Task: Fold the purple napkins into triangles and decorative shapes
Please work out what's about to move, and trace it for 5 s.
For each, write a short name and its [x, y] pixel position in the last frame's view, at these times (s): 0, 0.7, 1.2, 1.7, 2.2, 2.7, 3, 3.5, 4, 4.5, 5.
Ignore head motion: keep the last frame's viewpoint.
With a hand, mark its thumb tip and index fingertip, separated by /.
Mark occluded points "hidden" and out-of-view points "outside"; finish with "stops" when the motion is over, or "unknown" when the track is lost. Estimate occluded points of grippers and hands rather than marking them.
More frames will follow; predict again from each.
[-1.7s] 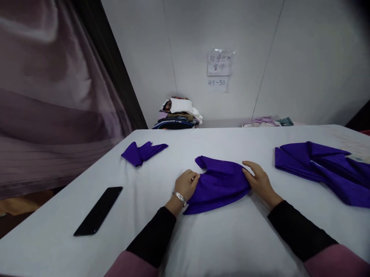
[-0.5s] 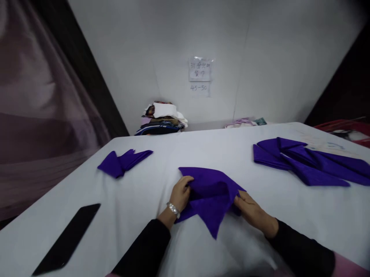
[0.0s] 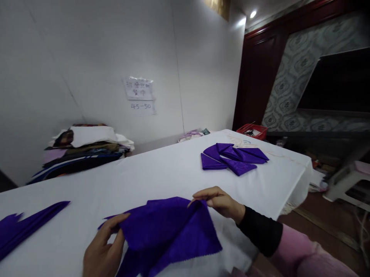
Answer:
purple cloth napkin: [165, 232] [180, 248] [178, 232] [176, 234] [119, 155] [153, 226] [151, 232] [154, 229] [157, 223] [163, 211] [168, 217]
left hand: [126, 224]/[127, 218] [171, 209]/[168, 196] outside/[202, 243] outside [1, 159]/[19, 139] outside outside outside outside [145, 252]/[147, 236] [94, 226]/[83, 225]
right hand: [206, 204]/[194, 199] [171, 225]/[160, 209] [198, 171]/[194, 160] [194, 173]/[195, 171] [192, 123]/[192, 120] [202, 197]/[196, 186] [192, 189]/[189, 180] [204, 176]/[202, 172] [197, 211]/[188, 198] [164, 248]/[151, 231] outside/[141, 269]

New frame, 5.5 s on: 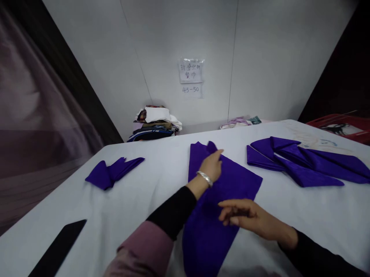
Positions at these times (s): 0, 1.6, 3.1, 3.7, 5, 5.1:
purple cloth napkin: [219, 199] hidden [195, 191] [186, 150] [185, 192] [185, 192]
right hand: [231, 222]/[218, 206] [204, 156]/[201, 149] [263, 178]/[258, 182] [260, 144]/[253, 143] [185, 155]/[186, 156] [185, 154]/[185, 155]

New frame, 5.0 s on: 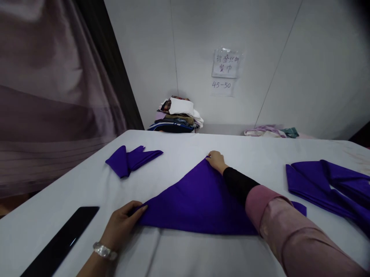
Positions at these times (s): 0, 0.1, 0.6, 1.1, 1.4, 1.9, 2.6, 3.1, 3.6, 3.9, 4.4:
purple cloth napkin: [203, 203] [204, 203] [216, 220] [215, 211] [211, 207] [211, 206] [209, 207] [215, 205] [221, 208] [220, 204] [220, 204]
left hand: [148, 207]/[145, 210] [148, 207]/[146, 211] [140, 219]/[137, 223] [134, 223]/[134, 223] [137, 217]/[139, 215] [137, 213]/[138, 210] [136, 212]/[138, 211] [165, 217]/[164, 211] [195, 238]/[194, 234] [214, 231]/[213, 210] [214, 234]/[209, 208]
right hand: [207, 158]/[207, 158] [207, 157]/[207, 158] outside [223, 167]/[225, 169] [217, 162]/[217, 163] [216, 160]/[216, 161] [221, 168]/[219, 166] [270, 252]/[259, 240] [291, 263]/[276, 251] [260, 265]/[248, 230] [327, 268]/[320, 233]

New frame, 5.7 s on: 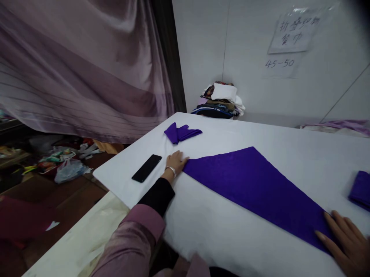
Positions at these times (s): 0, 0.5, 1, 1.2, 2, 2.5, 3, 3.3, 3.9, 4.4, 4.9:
purple cloth napkin: [251, 189] [252, 188] [252, 187] [250, 184] [243, 181] stops
left hand: [191, 157]/[186, 154] [182, 168]/[183, 160] [180, 163]/[180, 164] [179, 161]/[180, 161] [235, 182]/[232, 167] stops

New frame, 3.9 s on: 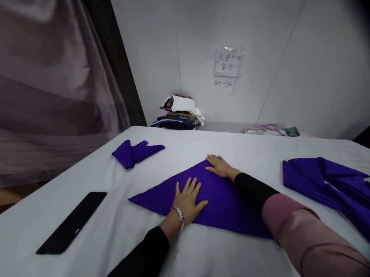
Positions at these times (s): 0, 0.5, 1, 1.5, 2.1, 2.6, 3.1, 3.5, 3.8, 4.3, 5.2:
purple cloth napkin: [212, 199] [212, 199] [212, 199] [210, 200] [209, 200] [223, 201] stops
right hand: [205, 168]/[206, 158] [199, 194]/[196, 177] [199, 194]/[196, 177] unknown

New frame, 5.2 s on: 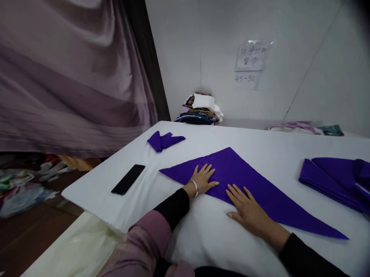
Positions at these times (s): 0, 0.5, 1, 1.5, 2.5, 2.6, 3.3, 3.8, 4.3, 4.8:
purple cloth napkin: [232, 181] [232, 181] [232, 181] [232, 181] [232, 178] [232, 178] [230, 176] [227, 173] [222, 171] [221, 171]
left hand: [220, 184]/[217, 170] [187, 163]/[184, 156] [232, 179]/[230, 166] [186, 152]/[183, 147] [155, 170]/[157, 168] [156, 174]/[158, 167] [172, 167]/[171, 166] [173, 166]/[172, 168] [175, 167]/[174, 167] [166, 162]/[167, 166]

